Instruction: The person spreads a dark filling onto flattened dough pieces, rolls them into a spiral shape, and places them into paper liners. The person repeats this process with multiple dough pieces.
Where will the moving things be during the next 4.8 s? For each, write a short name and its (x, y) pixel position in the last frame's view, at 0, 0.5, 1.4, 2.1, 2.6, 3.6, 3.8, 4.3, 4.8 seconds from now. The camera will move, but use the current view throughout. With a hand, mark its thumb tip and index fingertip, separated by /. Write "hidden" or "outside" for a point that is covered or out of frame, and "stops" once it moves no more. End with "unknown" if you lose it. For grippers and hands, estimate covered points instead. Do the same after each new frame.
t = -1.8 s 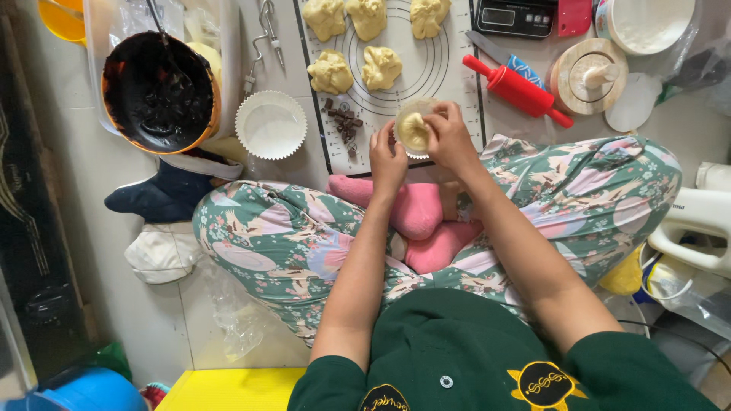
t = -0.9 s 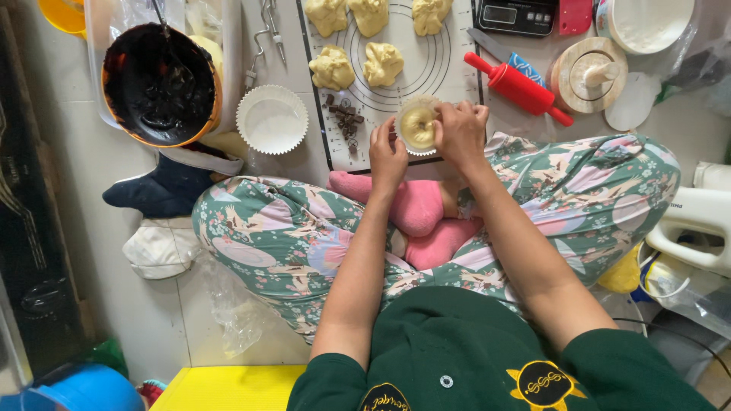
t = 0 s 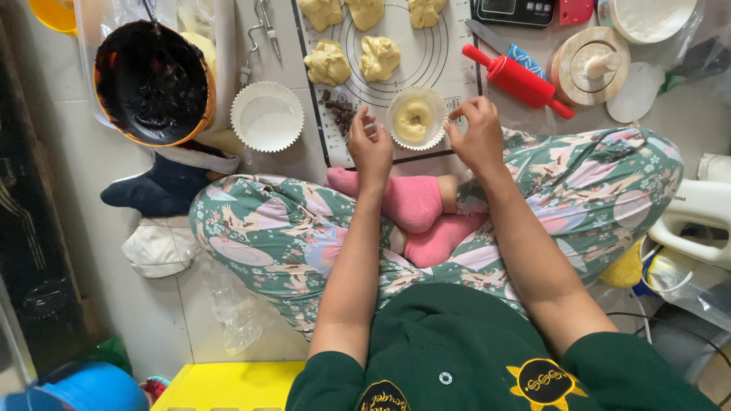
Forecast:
coiled dough spiral: (413, 119) (413, 119) (413, 119) (413, 119) (413, 119) (413, 119) (414, 115) (431, 108) (427, 114)
white paper liner in clear cup: (417, 119) (415, 117) (418, 113) (418, 116) (418, 118) (417, 120) (417, 121) (437, 107) (433, 112)
left hand: (380, 129)/(365, 107) (391, 134)/(381, 113) (424, 148)/(430, 131) (388, 137)/(396, 117) (396, 133)/(379, 111) (396, 132)/(387, 118) (391, 132)/(386, 115) (392, 119)/(386, 104) (393, 126)/(388, 113)
right hand: (449, 128)/(454, 120) (426, 134)/(431, 131) (436, 139)/(434, 134) (435, 134)/(435, 132) (433, 143)/(437, 132) (438, 103)/(444, 89) (435, 98)/(438, 100) (465, 83)/(440, 78) (461, 89)/(435, 82)

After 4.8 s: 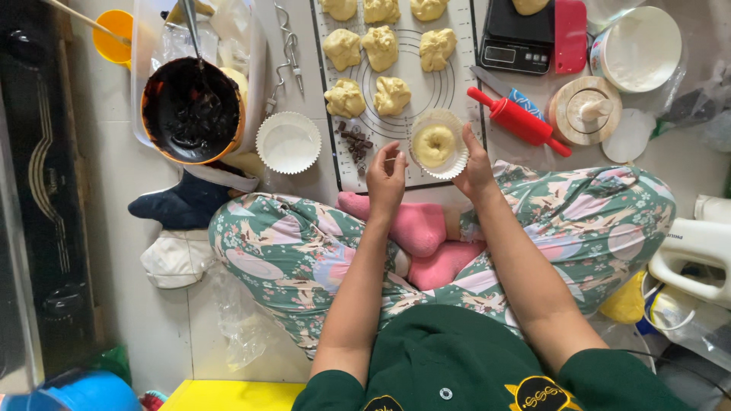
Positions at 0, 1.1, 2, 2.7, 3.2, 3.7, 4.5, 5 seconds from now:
coiled dough spiral: (434, 145) (384, 117) (366, 144) (378, 102) (312, 73) (235, 16) stops
white paper liner in clear cup: (440, 144) (391, 117) (371, 142) (383, 101) (312, 70) (232, 15) stops
clear plastic storage tub: (199, 69) (197, 69) (142, 151) stops
pair of metal dough hooks: (286, 58) (286, 58) (286, 58) (262, 80) (224, 141) (233, 148) stops
left hand: (403, 155)/(399, 143) (254, 69)/(246, 47) (188, 135)/(194, 145) (263, 85)/(256, 82) (243, 111)/(232, 110) (247, 92)/(231, 91) (280, 83)/(274, 75) (402, 164)/(386, 129)
right hand: (465, 125)/(442, 118) (416, 96)/(390, 93) (399, 114)/(368, 113) (413, 78)/(385, 79) (333, 46)/(314, 52) (273, 26)/(282, 38) (401, 67)/(398, 63) (401, 92)/(406, 77)

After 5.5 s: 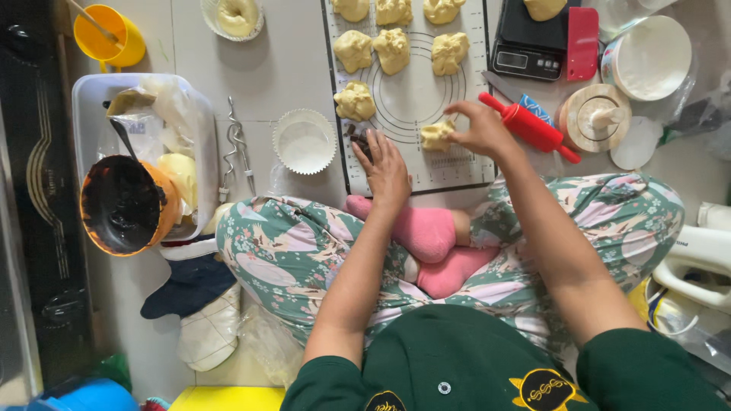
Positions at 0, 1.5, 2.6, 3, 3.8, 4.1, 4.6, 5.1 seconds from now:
red rolling pin: (531, 128) (451, 157) (451, 107) (445, 83) (425, 99) (424, 93) (429, 119) (420, 168)
left hand: (408, 179)/(388, 142) (432, 155)/(420, 124) (427, 82)/(407, 62) (442, 94)/(423, 70) (407, 120)/(387, 99) (414, 116)/(401, 97) (426, 102)/(411, 79) (420, 151)/(420, 142)
right hand: (449, 138)/(446, 112) (437, 153)/(462, 119) (426, 75)/(447, 36) (453, 20)/(456, 23) (385, 88)/(383, 54) (378, 55)/(385, 23) (430, 94)/(442, 58) (417, 191)/(426, 155)

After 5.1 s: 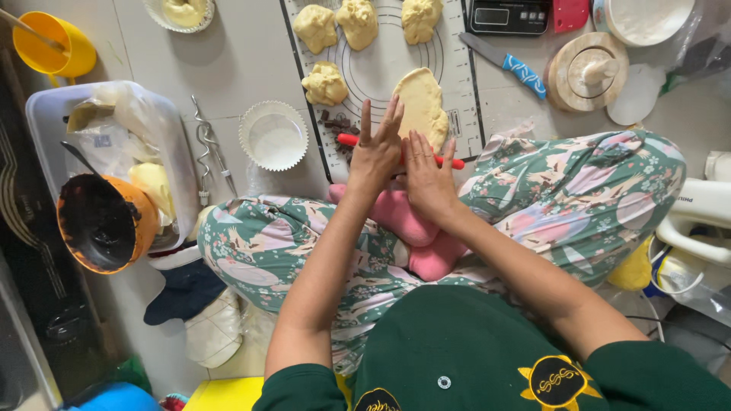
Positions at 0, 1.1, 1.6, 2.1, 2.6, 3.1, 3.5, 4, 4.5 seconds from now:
red rolling pin: (401, 152) (439, 50) (439, 89) (450, 127) (440, 124) (390, 71) (395, 49) (423, 46) (400, 86)
left hand: (396, 137)/(396, 127) (440, 59)/(417, 30) (418, 115)/(415, 91) (445, 147)/(424, 112) (426, 157)/(414, 124) (367, 81)/(357, 66) (387, 80)/(372, 50) (408, 29)/(384, 33) (395, 115)/(374, 108)
right hand: (399, 178)/(405, 140) outside (434, 76)/(432, 26) (430, 116)/(433, 81) (445, 144)/(436, 111) (352, 56)/(357, 6) (391, 13)/outside (414, 3)/outside (390, 67)/(383, 37)

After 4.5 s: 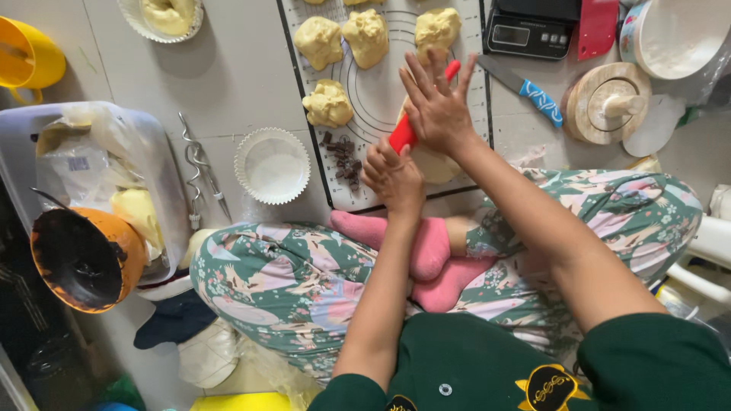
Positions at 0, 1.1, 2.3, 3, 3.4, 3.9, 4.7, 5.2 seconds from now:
red rolling pin: (413, 120) (413, 193) (440, 129) (435, 120) (397, 147) (454, 130) (518, 133) (518, 133)
left hand: (406, 148)/(384, 141) (404, 221)/(413, 197) (401, 165)/(395, 147) (349, 149)/(302, 138) (349, 180)/(343, 163) (357, 188)/(361, 176) (160, 289)/(152, 297) (121, 290)/(112, 302)
right hand: (404, 102)/(398, 68) (420, 216)/(431, 188) (437, 133)/(483, 100) (426, 145)/(446, 104) (402, 180)/(402, 140) (458, 178)/(466, 142) (224, 270)/(209, 269) (159, 287)/(137, 278)

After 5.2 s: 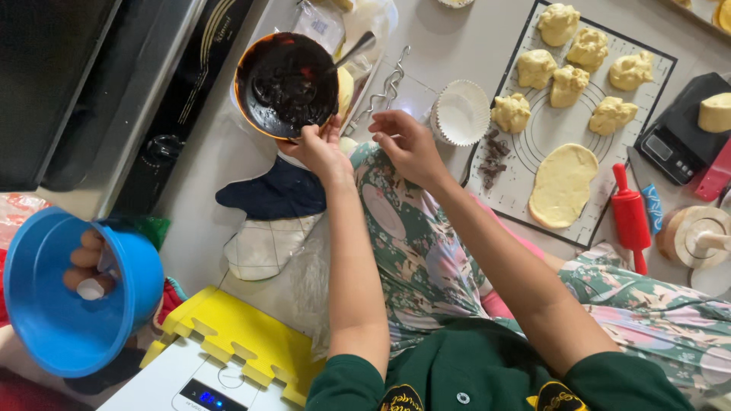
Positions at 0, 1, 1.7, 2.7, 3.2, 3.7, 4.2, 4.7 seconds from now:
orange bowl of dark filling: (287, 87) (571, 173) (587, 179) (546, 141) (525, 130) (522, 130) (524, 131) (529, 132)
metal spoon: (351, 53) (659, 211) (645, 228) (680, 215) (622, 189) (631, 196) (627, 188) (635, 207)
left hand: (312, 125)/(277, 135) (536, 208)/(521, 159) (558, 210)/(544, 154) (527, 185)/(500, 142) (507, 176)/(492, 146) (505, 178)/(486, 145) (506, 180)/(487, 146) (512, 179)/(497, 148)
right hand: (377, 135)/(372, 116) (693, 237)/(679, 227) (696, 234)/(660, 234) (724, 234)/(705, 228) (633, 201)/(625, 197) (641, 209)/(632, 204) (638, 203)/(628, 198) (649, 223)/(636, 221)

